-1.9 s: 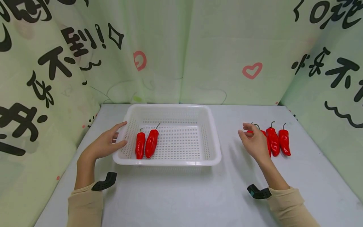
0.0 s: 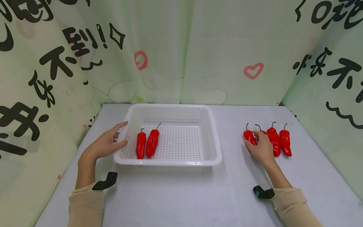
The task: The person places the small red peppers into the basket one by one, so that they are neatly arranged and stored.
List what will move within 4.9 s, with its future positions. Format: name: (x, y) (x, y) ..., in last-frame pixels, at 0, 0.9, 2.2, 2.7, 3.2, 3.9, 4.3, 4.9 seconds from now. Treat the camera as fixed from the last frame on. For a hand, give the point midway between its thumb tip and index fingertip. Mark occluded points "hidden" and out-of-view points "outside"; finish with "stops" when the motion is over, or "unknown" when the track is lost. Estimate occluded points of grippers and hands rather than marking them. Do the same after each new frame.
small red pepper: (252, 142) (247, 144) (241, 134) (237, 131) (231, 128) (220, 127) (213, 126) (203, 127)
right hand: (253, 137) (250, 138) (244, 127) (241, 124) (236, 121) (224, 120) (217, 120) (206, 121)

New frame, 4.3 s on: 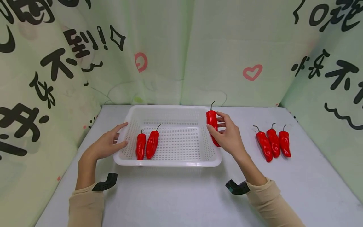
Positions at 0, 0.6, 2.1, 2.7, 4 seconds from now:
small red pepper: (213, 127) (203, 128) (179, 133) (173, 135) (161, 147)
right hand: (216, 121) (206, 122) (183, 125) (178, 127) (180, 126)

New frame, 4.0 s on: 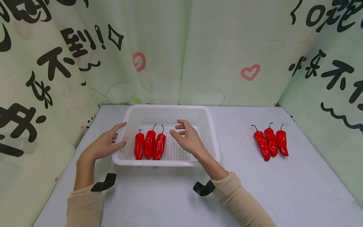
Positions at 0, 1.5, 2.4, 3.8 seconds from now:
right hand: (179, 126) (207, 124) (223, 124) (241, 129)

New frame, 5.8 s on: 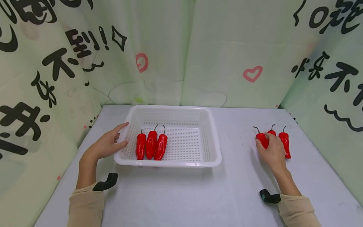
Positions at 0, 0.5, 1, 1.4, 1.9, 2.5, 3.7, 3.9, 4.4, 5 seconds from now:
small red pepper: (263, 146) (259, 146) (257, 146) (257, 144) (254, 140) (247, 135) (223, 128) (219, 128) (207, 129) (195, 133)
right hand: (264, 138) (261, 142) (260, 143) (260, 141) (257, 137) (251, 132) (227, 125) (223, 125) (211, 126) (199, 130)

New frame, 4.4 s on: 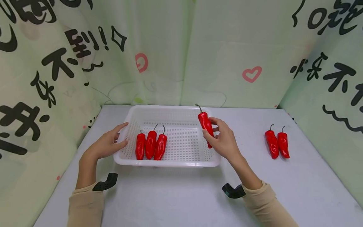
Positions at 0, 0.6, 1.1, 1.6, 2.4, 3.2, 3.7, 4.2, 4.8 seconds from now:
small red pepper: (206, 129) (195, 133) (188, 136) (183, 140) (179, 142) (171, 144) stops
right hand: (210, 126) (198, 130) (191, 133) (186, 136) (184, 138) (182, 138) (185, 134) (192, 129) (205, 128)

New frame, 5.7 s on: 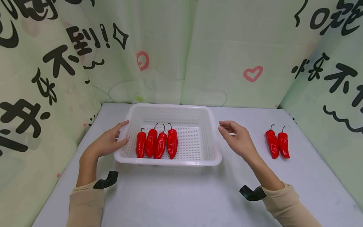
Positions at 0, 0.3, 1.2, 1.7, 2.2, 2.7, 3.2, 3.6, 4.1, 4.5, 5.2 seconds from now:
small red pepper: (272, 144) (272, 144) (272, 144) (272, 144) (272, 144) (272, 144) (272, 143) (272, 144) (268, 143) (265, 141) (263, 142)
right hand: (223, 126) (230, 126) (244, 130) (250, 130) (258, 129) (266, 130) (273, 132) (274, 133) (272, 136) (269, 139) (266, 139)

